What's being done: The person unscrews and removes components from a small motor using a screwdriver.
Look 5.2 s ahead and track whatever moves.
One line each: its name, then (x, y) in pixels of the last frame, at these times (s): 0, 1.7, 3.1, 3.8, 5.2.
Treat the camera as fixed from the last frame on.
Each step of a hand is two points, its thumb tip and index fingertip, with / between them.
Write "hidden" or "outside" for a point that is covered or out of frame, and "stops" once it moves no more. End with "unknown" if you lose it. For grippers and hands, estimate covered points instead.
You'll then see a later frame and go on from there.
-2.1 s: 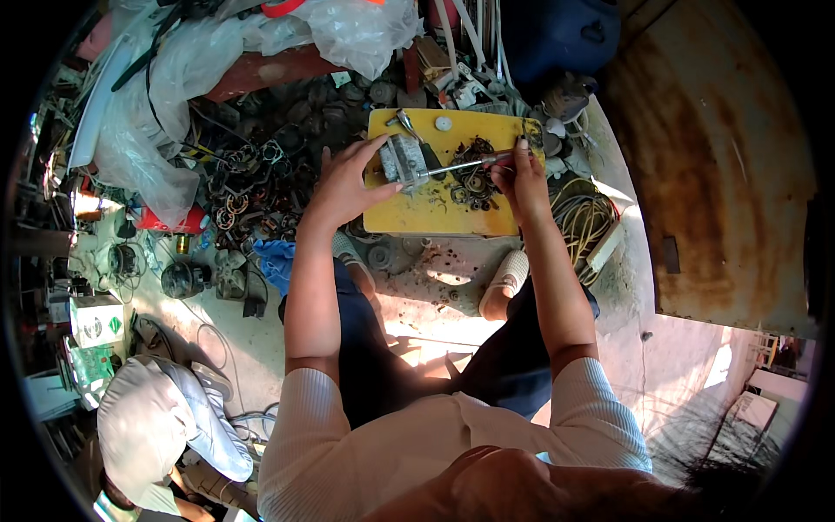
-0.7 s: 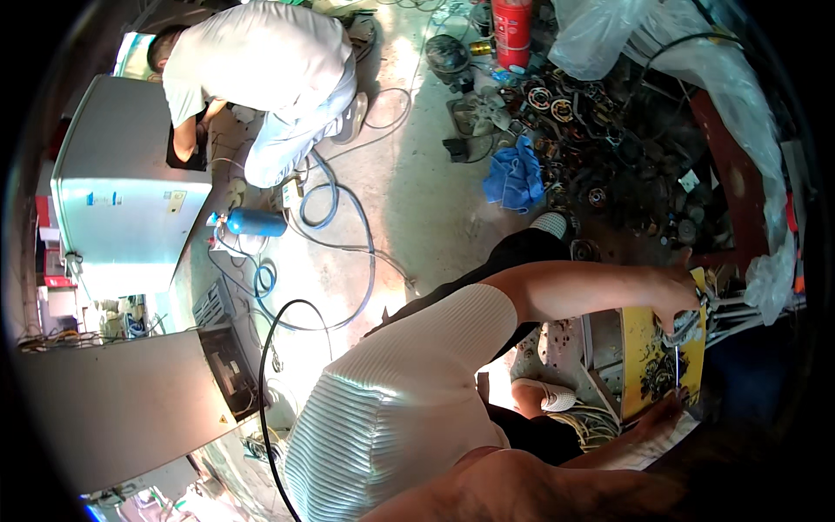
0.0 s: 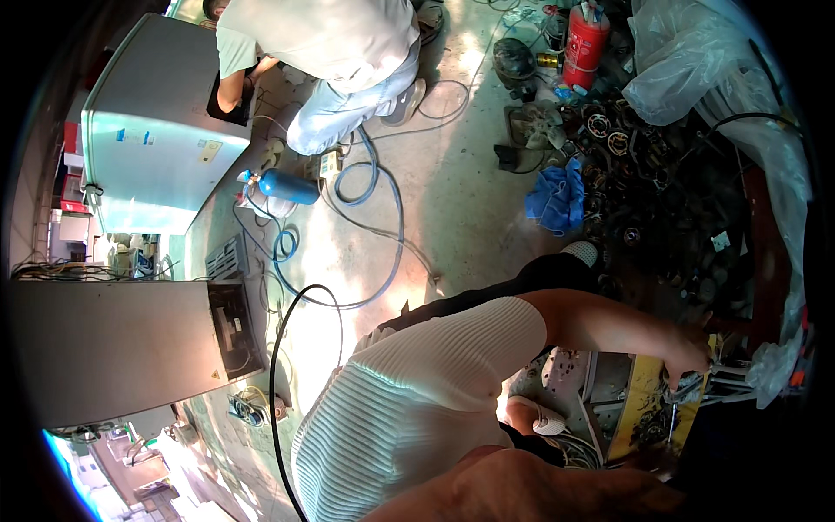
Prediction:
red-handled screwdriver: (671, 435) hidden (661, 414) (656, 422) (655, 419)
small gray metal motor: (684, 388) (692, 341) (678, 373) stops
left hand: (668, 389)/(691, 370) (689, 337)/(710, 324) (667, 368)/(692, 352) stops
right hand: (671, 462)/(674, 445) (698, 429)/(696, 430) (660, 452)/(666, 442) (654, 457)/(659, 453) (652, 459)/(658, 451)

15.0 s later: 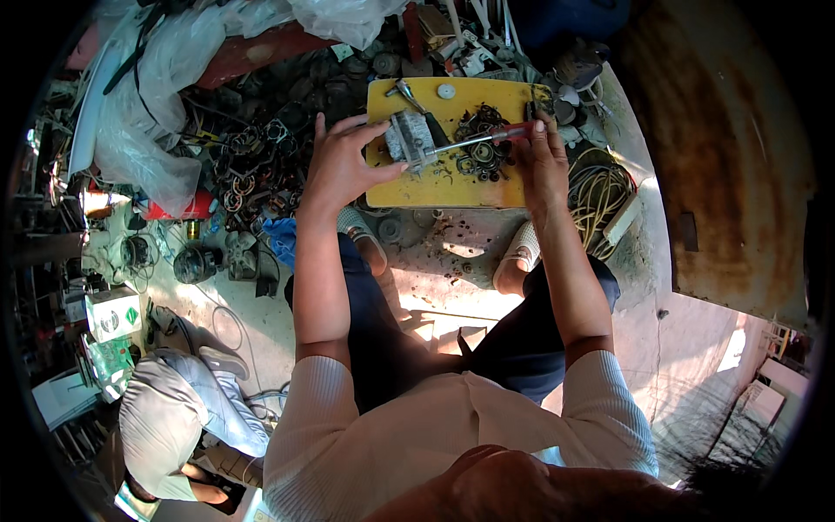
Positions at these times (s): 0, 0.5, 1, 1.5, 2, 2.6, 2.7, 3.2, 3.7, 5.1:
right hand: (537, 128)/(536, 114) (538, 129)/(537, 117) (541, 127)/(539, 115) (541, 126)/(538, 114) (541, 124)/(538, 113) (539, 127)/(537, 116) (537, 128)/(535, 118) (538, 125)/(533, 124) (543, 122)/(537, 128) (549, 133)/(541, 133)

